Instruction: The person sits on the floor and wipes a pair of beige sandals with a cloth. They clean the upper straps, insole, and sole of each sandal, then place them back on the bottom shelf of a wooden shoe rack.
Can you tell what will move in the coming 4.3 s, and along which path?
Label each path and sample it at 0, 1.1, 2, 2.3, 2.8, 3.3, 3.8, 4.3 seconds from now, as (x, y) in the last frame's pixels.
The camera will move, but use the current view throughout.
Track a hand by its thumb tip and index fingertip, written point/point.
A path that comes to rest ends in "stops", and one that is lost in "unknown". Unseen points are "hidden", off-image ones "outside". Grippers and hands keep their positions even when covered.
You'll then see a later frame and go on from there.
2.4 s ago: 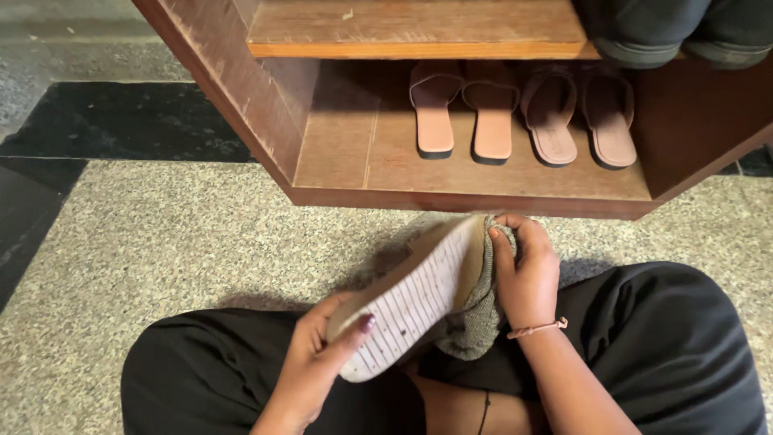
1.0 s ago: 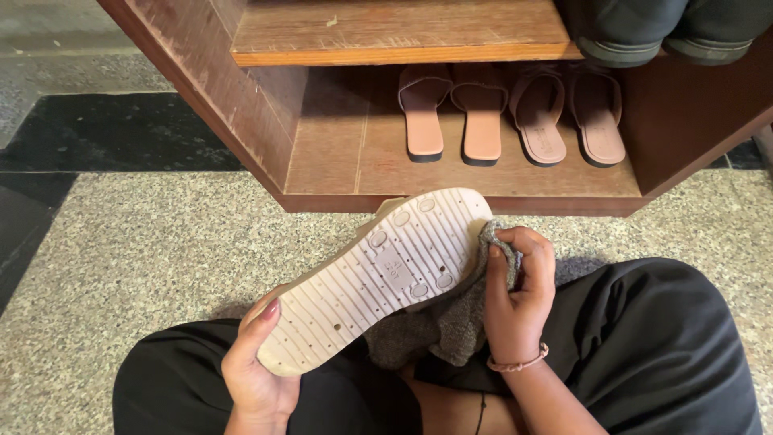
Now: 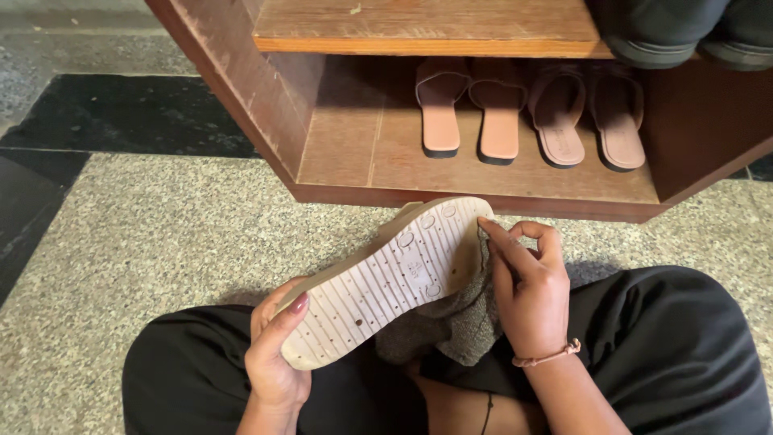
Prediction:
beige buckle sandal: (386, 280) (373, 274) (369, 264) (376, 261) (372, 264) (393, 273) (396, 271) (399, 290)
grey cloth: (457, 317) (446, 316) (440, 309) (455, 304) (439, 308) (473, 302) (450, 315) (433, 324)
left hand: (296, 302)/(320, 283) (296, 298)/(315, 279) (282, 295)/(301, 272) (283, 292)/(307, 268) (286, 292)/(308, 272) (308, 291)/(331, 277) (302, 292)/(331, 279) (338, 298)/(357, 289)
right hand: (499, 252)/(488, 223) (467, 268)/(462, 230) (466, 274)/(458, 240) (494, 248)/(504, 224) (467, 262)/(467, 243) (399, 329)/(389, 311) (480, 265)/(487, 254) (442, 286)/(442, 273)

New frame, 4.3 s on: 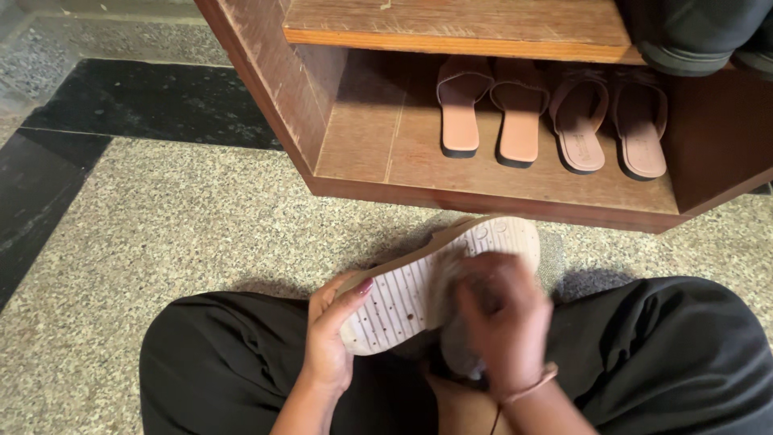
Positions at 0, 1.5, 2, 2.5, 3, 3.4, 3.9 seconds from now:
beige buckle sandal: (423, 285) (447, 263) (445, 252) (434, 253) (435, 257) (439, 246) (474, 256)
grey cloth: (457, 320) (468, 321) (460, 322) (468, 314) (460, 323) (482, 301) (487, 319)
left hand: (363, 288)/(380, 281) (424, 322)/(411, 286) (428, 325)/(410, 286) (348, 280)/(375, 262) (354, 281)/(381, 264) (361, 281)/(389, 264) (436, 338)/(449, 295)
right hand: (467, 284)/(468, 270) (495, 268)/(505, 255) (466, 288)/(476, 272) (489, 266)/(500, 254) (477, 277)/(487, 267) (410, 328)/(416, 309) (531, 251)/(499, 240)

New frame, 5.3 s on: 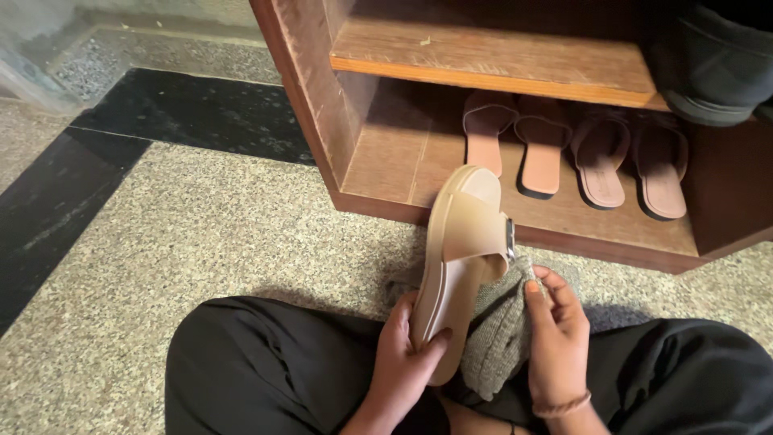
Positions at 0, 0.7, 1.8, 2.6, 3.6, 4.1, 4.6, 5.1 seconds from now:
beige buckle sandal: (460, 268) (494, 266) (460, 262) (443, 262) (456, 290) (454, 292) (450, 283) (448, 281)
grey cloth: (498, 332) (483, 344) (527, 303) (511, 294) (506, 326) (508, 311) (508, 311) (482, 342)
left hand: (449, 334)/(436, 298) (452, 351)/(448, 303) (443, 346)/(439, 302) (432, 337)/(429, 299) (443, 345)/(440, 315) stops
right hand: (530, 287)/(529, 271) (490, 305)/(501, 286) (472, 318)/(466, 273) (459, 334)/(453, 288) (474, 294)/(482, 264) (470, 325)/(472, 288) (457, 338)/(452, 288) (460, 288)/(461, 270)

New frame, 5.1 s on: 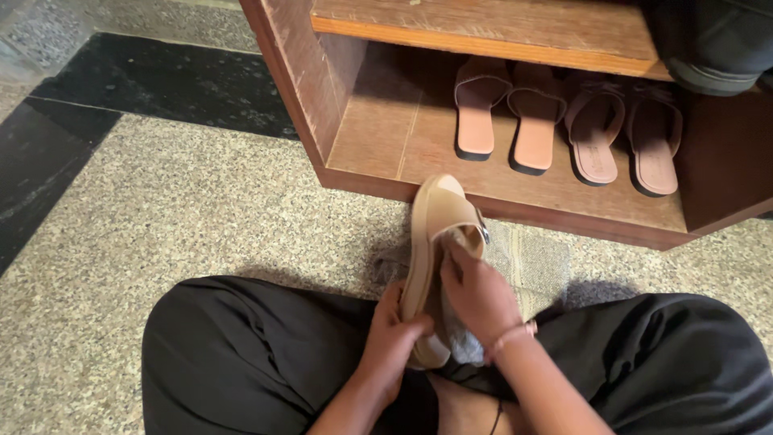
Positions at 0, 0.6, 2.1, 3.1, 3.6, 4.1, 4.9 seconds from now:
beige buckle sandal: (435, 260) (444, 261) (409, 234) (441, 261) (401, 237) (452, 238) (422, 201)
grey cloth: (469, 320) (477, 313) (471, 283) (482, 308) (466, 290) (483, 309) (485, 272)
left hand: (428, 323)/(427, 290) (438, 329)/(433, 294) (413, 306)/(403, 272) (422, 322)/(424, 284) (389, 270)/(397, 263) (455, 297)/(438, 264) (424, 251)/(421, 247)
right hand: (448, 267)/(449, 249) (457, 230)/(470, 202) (445, 338)/(417, 286) (475, 285)/(479, 252) (429, 314)/(436, 283) (470, 300)/(457, 287) (454, 299)/(454, 281)

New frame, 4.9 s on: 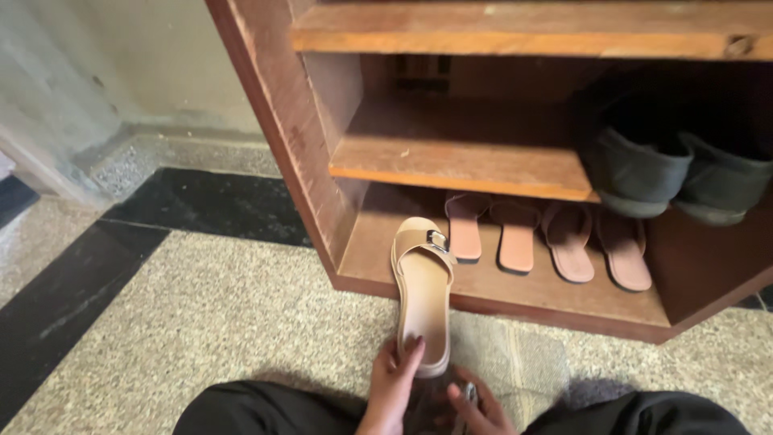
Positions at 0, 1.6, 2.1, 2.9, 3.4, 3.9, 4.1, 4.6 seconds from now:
beige buckle sandal: (423, 294) (418, 225) (430, 220) (437, 227) stops
grey cloth: (483, 362) hidden hidden (502, 351) (576, 359) (606, 383) (633, 387) (630, 370)
left hand: (421, 343)/(419, 338) (402, 233)/(392, 238) (419, 219)/(415, 228) (462, 255)/(437, 237) (628, 388)/(635, 340) outside outside outside

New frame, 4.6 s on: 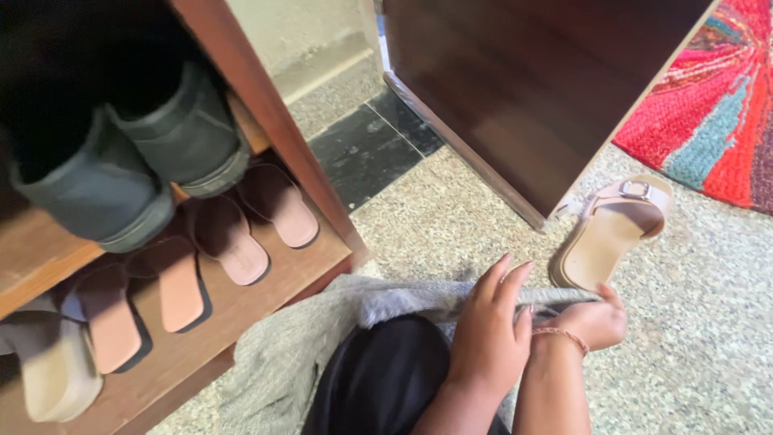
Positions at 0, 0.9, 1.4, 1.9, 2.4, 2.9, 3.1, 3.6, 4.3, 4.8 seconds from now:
beige buckle sandal: (608, 236) (622, 248) (546, 311) (305, 331) outside outside outside outside outside outside
grey cloth: (344, 320) (343, 321) (297, 370) outside outside outside outside outside outside outside
left hand: (528, 306)/(528, 261) (508, 312)/(498, 274) (475, 399)/(458, 345) outside/(214, 432) outside outside outside outside outside outside
right hand: (602, 294)/(605, 283) (602, 271)/(586, 281) (561, 331)/(530, 306) (336, 413)/(319, 397) outside outside outside outside outside outside

